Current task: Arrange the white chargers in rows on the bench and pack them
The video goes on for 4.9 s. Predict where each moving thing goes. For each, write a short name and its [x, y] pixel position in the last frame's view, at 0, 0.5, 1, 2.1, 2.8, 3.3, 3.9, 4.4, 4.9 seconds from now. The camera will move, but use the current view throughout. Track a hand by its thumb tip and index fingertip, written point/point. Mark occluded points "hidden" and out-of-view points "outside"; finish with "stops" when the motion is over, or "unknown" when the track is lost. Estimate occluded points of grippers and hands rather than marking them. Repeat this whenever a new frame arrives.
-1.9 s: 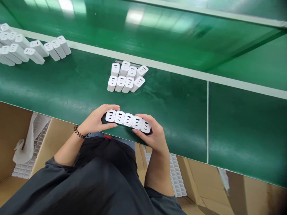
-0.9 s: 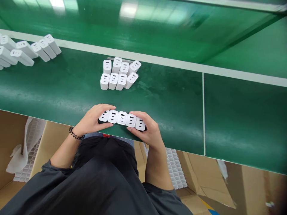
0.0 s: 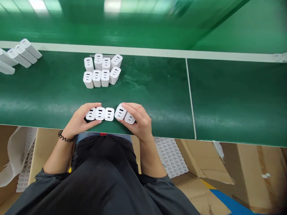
white charger: [121, 112] [121, 112] [122, 109] [124, 86] stops
left hand: [101, 120]/[101, 106] [100, 120]/[100, 106] [100, 121]/[100, 106] [100, 120]/[100, 106] [102, 120]/[103, 105] [104, 125]/[107, 112] [104, 127]/[110, 116] stops
right hand: [120, 117]/[120, 106] [119, 117]/[120, 104] [119, 115]/[122, 103] [117, 118]/[118, 106] [115, 118]/[117, 107] [113, 119]/[116, 106] [121, 119]/[123, 108] [121, 120]/[124, 105] [120, 120]/[126, 105]

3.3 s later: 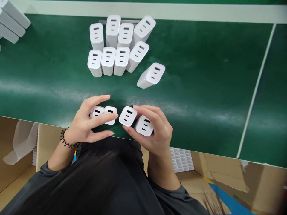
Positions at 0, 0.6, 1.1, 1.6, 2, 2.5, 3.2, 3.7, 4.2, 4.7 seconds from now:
white charger: [144, 125] [152, 131] [149, 128] [151, 126] [149, 125] [142, 121] [143, 120] [152, 110] [154, 84] [156, 83]
left hand: [112, 130]/[118, 116] [112, 131]/[121, 122] [113, 132]/[122, 122] [112, 131]/[120, 122] [111, 131]/[118, 120] [110, 131]/[117, 119] [109, 129]/[117, 117] [108, 129]/[112, 113] [107, 128]/[109, 108] [107, 126]/[109, 107]
right hand: [125, 123]/[133, 109] [137, 127]/[146, 116] [136, 125]/[147, 111] [135, 126]/[150, 110] [135, 125]/[147, 110] [132, 122]/[134, 111] [133, 121]/[137, 106] [144, 113]/[162, 92] [142, 94]/[154, 52] [138, 93]/[144, 62]

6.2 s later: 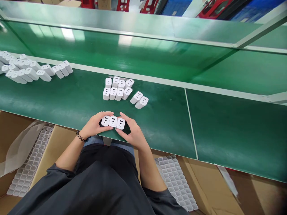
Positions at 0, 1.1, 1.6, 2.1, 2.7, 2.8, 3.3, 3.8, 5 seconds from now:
row of three white chargers: [113, 122] [113, 124] [114, 124] [113, 124] [116, 126] stops
left hand: [112, 128]/[113, 114] [114, 130]/[115, 119] [114, 131]/[115, 118] [119, 135]/[119, 115] [124, 133]/[123, 121] [124, 133]/[123, 121] [125, 133]/[125, 119] stops
right hand: [118, 129]/[119, 113] [122, 128]/[119, 118] [120, 129]/[119, 116] [118, 129]/[120, 114] [134, 125]/[133, 109] [141, 112]/[144, 96] [134, 101]/[137, 93] [135, 102]/[136, 93] [131, 106]/[133, 96]

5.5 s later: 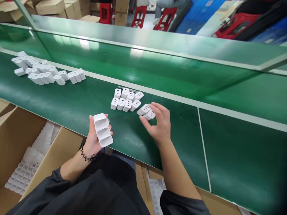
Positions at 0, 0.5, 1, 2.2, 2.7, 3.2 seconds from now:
row of three white chargers: [103, 130] [81, 143] [34, 169] [50, 174] hidden hidden
left hand: [92, 113]/[106, 116] [70, 130]/[86, 128] [32, 171]/[28, 165] [50, 173]/[48, 174] unknown
right hand: [139, 118]/[146, 105] [86, 145]/[81, 139] [42, 165]/[35, 163] [41, 153]/[40, 149] [51, 147]/[49, 144] [52, 146]/[50, 144]

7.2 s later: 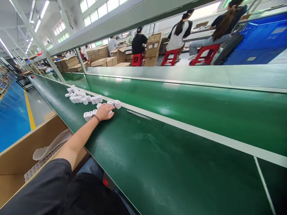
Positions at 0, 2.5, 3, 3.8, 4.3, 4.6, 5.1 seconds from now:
cluster of eight white chargers: [95, 113] [81, 104] hidden hidden hidden hidden hidden
bunch of five white chargers: hidden hidden [152, 145] [133, 132] [132, 132] [142, 124] [134, 125]
left hand: [113, 113]/[115, 109] [99, 95]/[99, 95] [125, 116]/[131, 111] [122, 136]/[130, 128] [121, 138]/[134, 127] [118, 115]/[126, 108] [124, 130]/[128, 114]

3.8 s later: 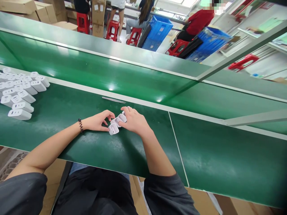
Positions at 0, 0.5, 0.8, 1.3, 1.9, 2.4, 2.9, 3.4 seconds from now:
bunch of five white chargers: [117, 122] [117, 122] [130, 115] [122, 118] [120, 116] [116, 117] [116, 119] [118, 124]
left hand: [110, 132]/[115, 120] [109, 133]/[117, 117] [105, 113]/[109, 100] [116, 127]/[116, 108] [114, 127]/[116, 110] [110, 123]/[113, 112] [105, 124]/[110, 117] [117, 127]/[120, 116]
right hand: [120, 121]/[121, 111] [113, 129]/[116, 109] [135, 109]/[127, 97] [133, 114]/[112, 107] [128, 116]/[110, 111] [120, 119]/[116, 113] [124, 118]/[118, 116] [124, 128]/[115, 117]

